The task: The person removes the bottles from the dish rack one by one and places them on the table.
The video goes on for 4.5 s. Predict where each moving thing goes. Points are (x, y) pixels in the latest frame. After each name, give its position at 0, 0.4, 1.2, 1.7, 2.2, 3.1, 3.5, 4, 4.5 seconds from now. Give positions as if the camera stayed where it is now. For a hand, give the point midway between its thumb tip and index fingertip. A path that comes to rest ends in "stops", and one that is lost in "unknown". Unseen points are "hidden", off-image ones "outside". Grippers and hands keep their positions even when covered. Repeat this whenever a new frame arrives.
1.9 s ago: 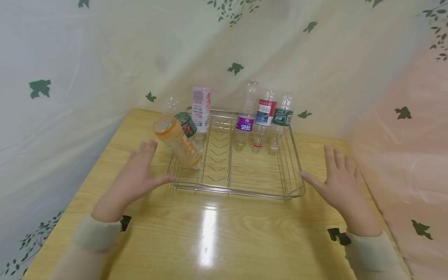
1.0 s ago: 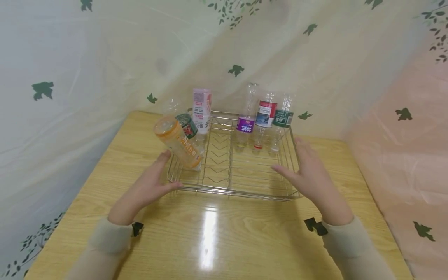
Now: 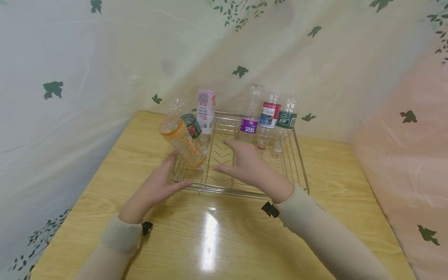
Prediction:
orange-labeled plastic bottle: (183, 144) (183, 144) (182, 141) (182, 144) (183, 138) (202, 131) (212, 136) (230, 138) (239, 145)
right hand: (219, 152) (204, 153) (190, 153) (189, 153) (190, 154) (207, 146) (219, 150) (238, 149) (251, 155)

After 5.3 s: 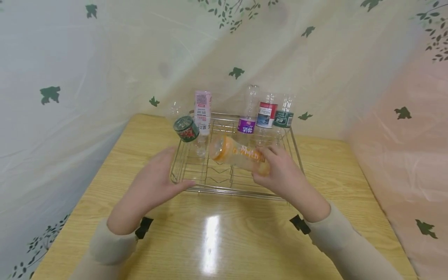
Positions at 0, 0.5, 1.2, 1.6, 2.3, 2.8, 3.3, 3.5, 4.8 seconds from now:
orange-labeled plastic bottle: (241, 156) (240, 159) (239, 169) (239, 172) (236, 174) (235, 170) (228, 164) (224, 161) (170, 138)
left hand: (189, 164) (203, 162) (227, 166) (230, 172) (227, 177) (221, 173) (212, 168) (209, 166) (165, 151)
right hand: (255, 162) (256, 165) (251, 172) (249, 175) (248, 177) (248, 168) (272, 161) (280, 162) (297, 179)

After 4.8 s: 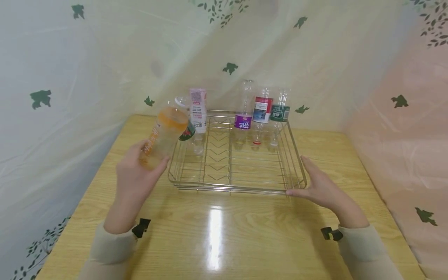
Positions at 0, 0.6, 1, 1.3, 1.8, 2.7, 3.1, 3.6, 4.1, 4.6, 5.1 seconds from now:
orange-labeled plastic bottle: (164, 137) (146, 132) (142, 131) (139, 131) (140, 132) (144, 138) stops
left hand: (160, 150) (147, 147) (145, 146) (142, 145) (141, 144) (144, 147) (146, 149) (145, 151) (141, 146) (137, 135) (134, 128)

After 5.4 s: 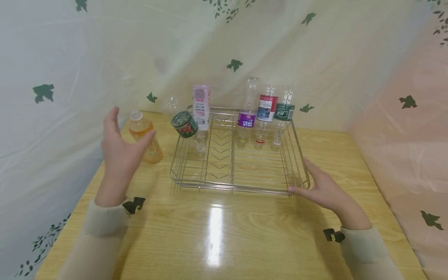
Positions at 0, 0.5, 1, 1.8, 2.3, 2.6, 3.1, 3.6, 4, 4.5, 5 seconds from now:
wide clear bottle with dark green and red label: (185, 124) (185, 124) (185, 124) (185, 124) (184, 124) (184, 124) (185, 123) (185, 119) (188, 118) (194, 117) (204, 123)
left hand: (136, 119) (152, 119) (170, 126) (182, 131) (183, 130) (186, 129) (189, 128) (188, 124) (194, 122) (200, 123) (207, 130)

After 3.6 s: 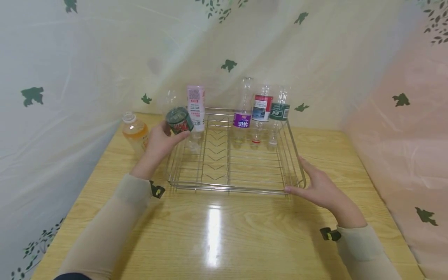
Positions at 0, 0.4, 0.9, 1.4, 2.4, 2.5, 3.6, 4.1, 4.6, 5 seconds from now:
wide clear bottle with dark green and red label: (179, 121) (183, 119) (188, 118) (198, 124) (224, 141) (226, 143) (233, 153) (236, 156) (240, 159) (243, 161)
left hand: (183, 125) (188, 123) (194, 124) (201, 131) (220, 144) (221, 146) (226, 153) (230, 155) (232, 157) (234, 158)

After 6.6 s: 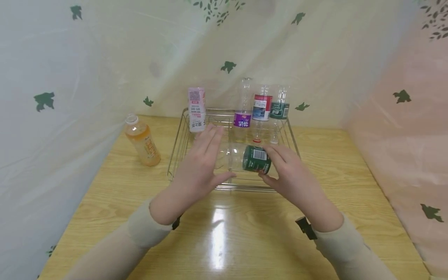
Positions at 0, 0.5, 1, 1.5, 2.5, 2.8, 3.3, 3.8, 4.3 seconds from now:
wide clear bottle with dark green and red label: (257, 159) (269, 157) (279, 154) (292, 152) (312, 148) (317, 148) (322, 150) (325, 153) (322, 158)
left hand: (230, 153) (210, 151) (202, 153) (196, 154) (187, 160) (186, 161) stops
right hand: (262, 162) (274, 158) (286, 156) (297, 155) (316, 152) (317, 152) (319, 153) (320, 155) (316, 158)

